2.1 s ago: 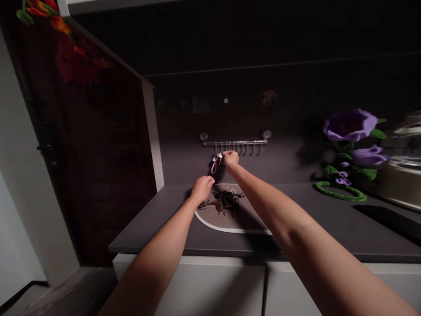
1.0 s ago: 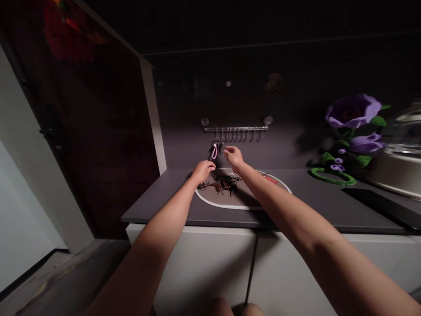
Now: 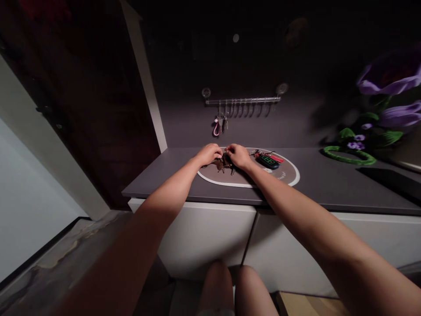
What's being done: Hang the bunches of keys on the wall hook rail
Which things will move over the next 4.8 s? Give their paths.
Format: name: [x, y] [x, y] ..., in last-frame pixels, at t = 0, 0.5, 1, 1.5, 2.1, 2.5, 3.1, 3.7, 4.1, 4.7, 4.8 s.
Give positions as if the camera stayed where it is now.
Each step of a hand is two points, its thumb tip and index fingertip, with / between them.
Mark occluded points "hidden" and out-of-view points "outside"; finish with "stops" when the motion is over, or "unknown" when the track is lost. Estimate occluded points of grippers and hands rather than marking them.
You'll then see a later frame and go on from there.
bunch of dark-headed keys: [221, 159] [219, 157] [220, 149] [222, 150] [224, 148] [228, 143] [233, 120] [232, 122] stops
left hand: [221, 156]/[223, 157] [218, 150]/[219, 152] [218, 141]/[218, 142] [222, 142]/[220, 143] [223, 141]/[222, 142] [221, 145]/[222, 147] [219, 145]/[221, 147] stops
right hand: [228, 151]/[225, 151] [227, 151]/[224, 151] [224, 147]/[222, 146] [224, 144]/[224, 146] [227, 142]/[227, 143] [231, 136]/[231, 138] [236, 110]/[234, 112] [235, 113]/[233, 115] [236, 116]/[234, 117] [234, 111]/[232, 111] [233, 113]/[230, 112]

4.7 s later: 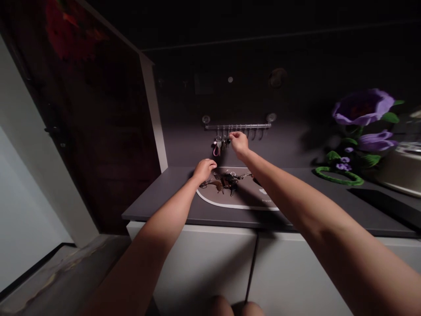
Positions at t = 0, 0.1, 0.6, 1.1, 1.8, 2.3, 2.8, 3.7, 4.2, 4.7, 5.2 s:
keys with brown leather strap: [217, 185] [217, 185] [217, 185] [215, 183] [213, 181] [209, 179] [213, 177] [228, 168] [231, 157] [233, 148] [232, 148]
left hand: [215, 166]/[217, 167] [215, 166]/[218, 167] [214, 172]/[214, 172] [213, 180]/[210, 182] [210, 164]/[210, 164] [207, 157]/[207, 158] [208, 156]/[207, 156] [225, 170]/[224, 167] [223, 166]/[226, 167] [222, 165]/[225, 166] [220, 164]/[223, 166]
right hand: [230, 136]/[228, 135] [229, 137]/[227, 136] [223, 166]/[222, 166] [222, 173]/[220, 175] [221, 172]/[220, 173] [217, 171]/[218, 172] [221, 168]/[220, 169] [234, 155]/[233, 156] unknown

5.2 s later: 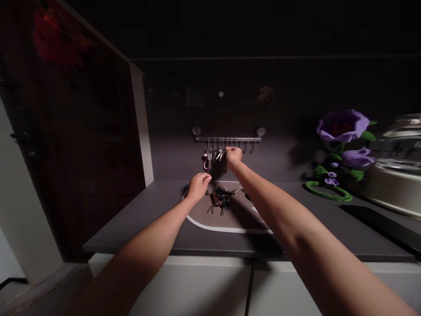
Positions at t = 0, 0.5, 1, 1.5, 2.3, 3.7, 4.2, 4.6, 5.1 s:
keys with metal clip: hidden hidden hidden hidden [215, 192] [212, 190] [215, 186] [218, 185] [221, 183]
left hand: [210, 178]/[213, 180] [210, 178]/[212, 179] [209, 180]/[212, 180] [210, 183]/[212, 182] [214, 184]/[214, 184] [209, 178]/[211, 180] [211, 174]/[212, 175] [215, 172]/[214, 172] [219, 171]/[218, 172]
right hand: [227, 148]/[224, 149] [226, 150]/[225, 152] [228, 152]/[226, 151] [224, 161]/[222, 161] [222, 186]/[219, 185] [221, 186]/[218, 184] [218, 182]/[217, 181] [218, 176]/[219, 174] [221, 174]/[222, 176]

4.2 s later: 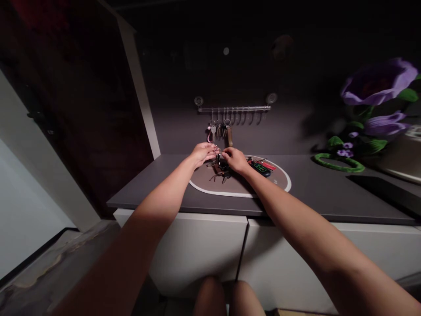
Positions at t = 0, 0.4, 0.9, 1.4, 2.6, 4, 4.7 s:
keys with metal clip: [218, 158] [221, 156] [224, 154] [232, 150] [231, 132] stops
left hand: [215, 146]/[216, 147] [219, 144]/[218, 144] [223, 143]/[222, 143] [221, 145]/[222, 147] [219, 150]/[221, 152] [222, 155]/[225, 156] [222, 156]/[225, 157]
right hand: [222, 154]/[221, 154] [222, 148]/[223, 146] [224, 146]/[225, 148] [233, 139]/[234, 141] [236, 119]/[235, 121] [235, 128]/[234, 125] [229, 142]/[228, 142]

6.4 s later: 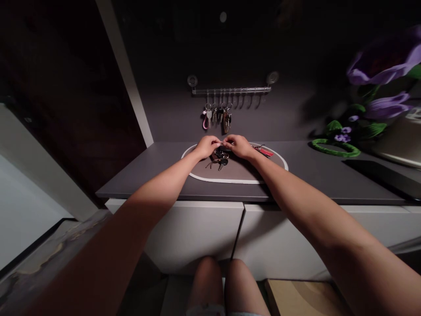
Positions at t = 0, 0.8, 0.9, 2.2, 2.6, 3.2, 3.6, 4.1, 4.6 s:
bunch of black-headed keys: [222, 148] [223, 140] [224, 141] [236, 115] [235, 116] [236, 117] [234, 111] stops
left hand: [220, 144]/[221, 145] [222, 134]/[222, 135] [223, 134]/[222, 135] [222, 137]/[224, 140] [221, 137]/[223, 140] [220, 138]/[222, 140] [219, 138]/[221, 141] [220, 141]/[221, 143] [220, 144]/[221, 145]
right hand: [224, 144]/[222, 145] [224, 135]/[225, 136] [225, 135]/[226, 136] [240, 100]/[237, 103] [240, 106]/[237, 108] [238, 107]/[238, 110] [232, 112]/[231, 116] [227, 143]/[227, 143] [226, 149]/[226, 149]

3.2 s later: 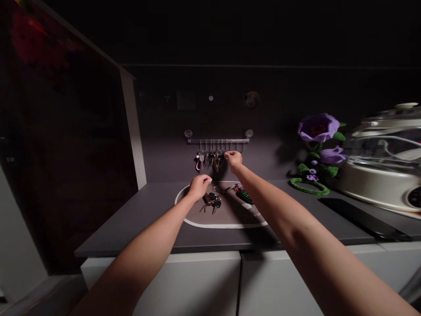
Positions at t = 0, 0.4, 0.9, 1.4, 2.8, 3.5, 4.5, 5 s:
small key ring with keys: hidden hidden [218, 188] [216, 191] [214, 182] [224, 173] [229, 156] [228, 158]
right hand: [224, 153]/[224, 155] [219, 157]/[219, 161] [217, 184]/[217, 184] [216, 189]/[216, 189] [216, 178]/[217, 180] [225, 165]/[226, 169] [230, 148]/[230, 150] [228, 150]/[229, 152]

